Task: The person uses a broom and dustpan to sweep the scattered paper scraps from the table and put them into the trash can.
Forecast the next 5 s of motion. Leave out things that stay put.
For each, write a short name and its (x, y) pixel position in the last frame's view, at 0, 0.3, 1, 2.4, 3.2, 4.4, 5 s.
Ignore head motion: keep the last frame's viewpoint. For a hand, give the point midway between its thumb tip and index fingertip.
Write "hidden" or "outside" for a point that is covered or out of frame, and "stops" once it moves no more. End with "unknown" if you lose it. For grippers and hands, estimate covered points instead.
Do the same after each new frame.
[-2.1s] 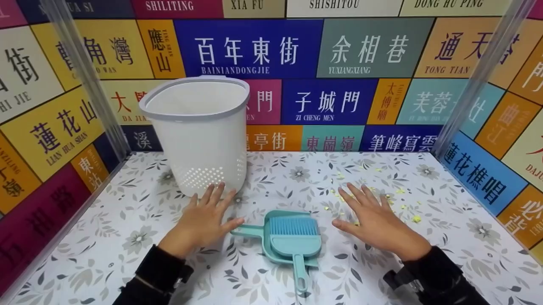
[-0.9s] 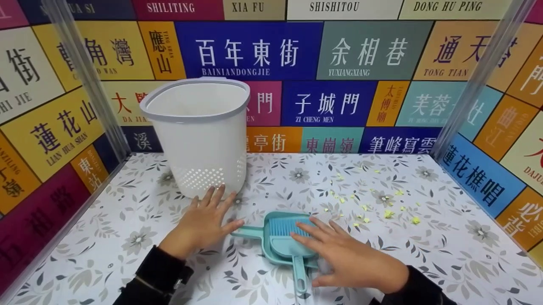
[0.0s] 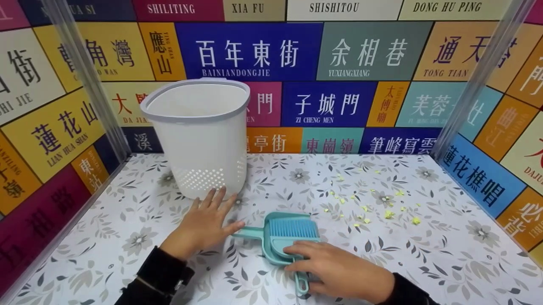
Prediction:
teal hand brush: (294, 241) (294, 241) (291, 237) (290, 231) (306, 222) (345, 222) (343, 222)
left hand: (246, 204) (246, 203) (245, 203) (266, 231) stops
right hand: (299, 275) (300, 274) (301, 254) (304, 239) (318, 216) (350, 196) (346, 208)

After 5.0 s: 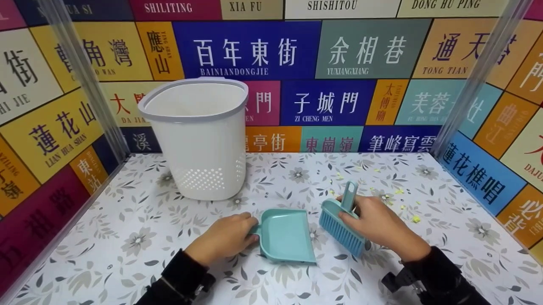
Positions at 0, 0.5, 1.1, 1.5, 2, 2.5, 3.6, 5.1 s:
teal hand brush: (343, 220) (342, 220) (340, 225) (344, 230) (351, 223) (375, 202) (432, 188) (404, 197)
yellow paper scraps: (399, 202) (399, 202) (399, 202) (399, 202) (399, 202) (399, 202) (399, 202) (376, 208)
right hand: (345, 207) (344, 196) (339, 204) (349, 214) (357, 213) (380, 190) (441, 187) (410, 203)

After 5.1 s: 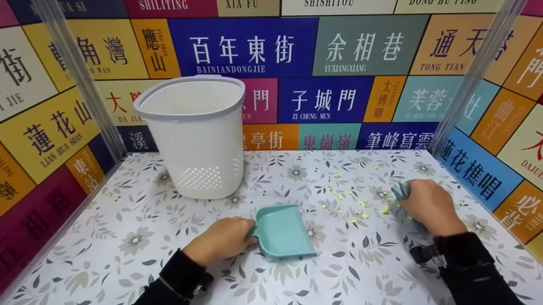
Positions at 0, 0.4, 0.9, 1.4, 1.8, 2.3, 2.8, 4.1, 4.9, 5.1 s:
teal hand brush: (401, 194) (382, 200) (396, 195) (391, 196) (384, 198) (378, 203) (370, 211) (362, 205) (348, 207) (349, 207)
yellow paper scraps: (373, 205) (360, 209) (373, 211) (373, 211) (373, 212) (371, 215) (360, 219) (357, 219) (344, 221) (341, 222)
right hand: (408, 200) (394, 202) (405, 193) (400, 201) (394, 203) (387, 204) (379, 204) (373, 208) (362, 212) (365, 208)

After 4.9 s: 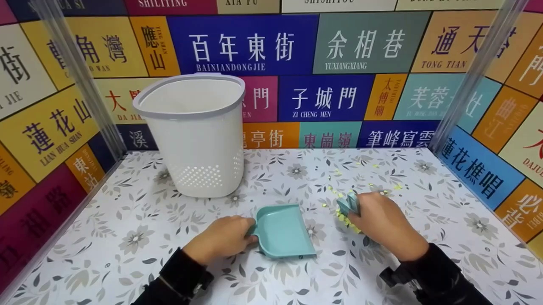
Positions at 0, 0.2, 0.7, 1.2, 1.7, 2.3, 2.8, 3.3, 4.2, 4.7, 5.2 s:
teal hand brush: (349, 206) (349, 206) (351, 205) (341, 208) (333, 211) (345, 200) (334, 209) (328, 213) (345, 210) (348, 224) (345, 218)
yellow paper scraps: (344, 219) (342, 220) (341, 220) (337, 219) (329, 220) (333, 227) (333, 227) (333, 228) (332, 229) hidden hidden
right hand: (363, 211) (365, 206) (364, 209) (354, 212) (345, 216) (350, 197) (339, 203) (334, 210) (349, 207) (348, 212) (347, 202)

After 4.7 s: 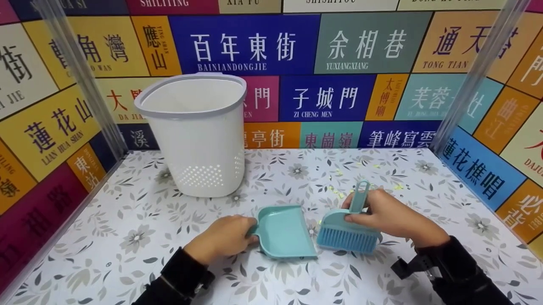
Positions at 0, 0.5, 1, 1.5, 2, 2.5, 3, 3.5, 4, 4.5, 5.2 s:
teal hand brush: (350, 224) (346, 218) (342, 213) (346, 200) (354, 200) (344, 204) (331, 209) (339, 201) (329, 209) (321, 215) (334, 204)
yellow paper scraps: hidden hidden hidden (333, 223) (333, 223) (333, 223) (323, 225) (320, 225) (319, 226) (314, 228) (310, 228)
right hand: (349, 212) (348, 202) (345, 197) (354, 187) (362, 193) (356, 208) (344, 213) (351, 205) (342, 216) (336, 220) (346, 208)

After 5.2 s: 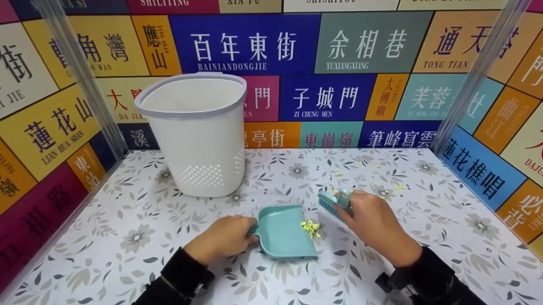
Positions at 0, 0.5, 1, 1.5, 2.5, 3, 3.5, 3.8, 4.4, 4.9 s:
teal hand brush: (334, 204) (323, 214) (317, 217) (314, 217) (316, 221) (318, 221) (332, 213) (329, 211) (319, 225) (315, 232)
yellow paper scraps: (311, 228) (310, 228) (309, 230) (304, 232) (304, 232) (299, 235) (298, 236) (298, 236) (298, 236) (295, 239)
right hand: (347, 207) (338, 218) (332, 222) (321, 212) (332, 224) (323, 212) (341, 208) (340, 212) (326, 224) (320, 225)

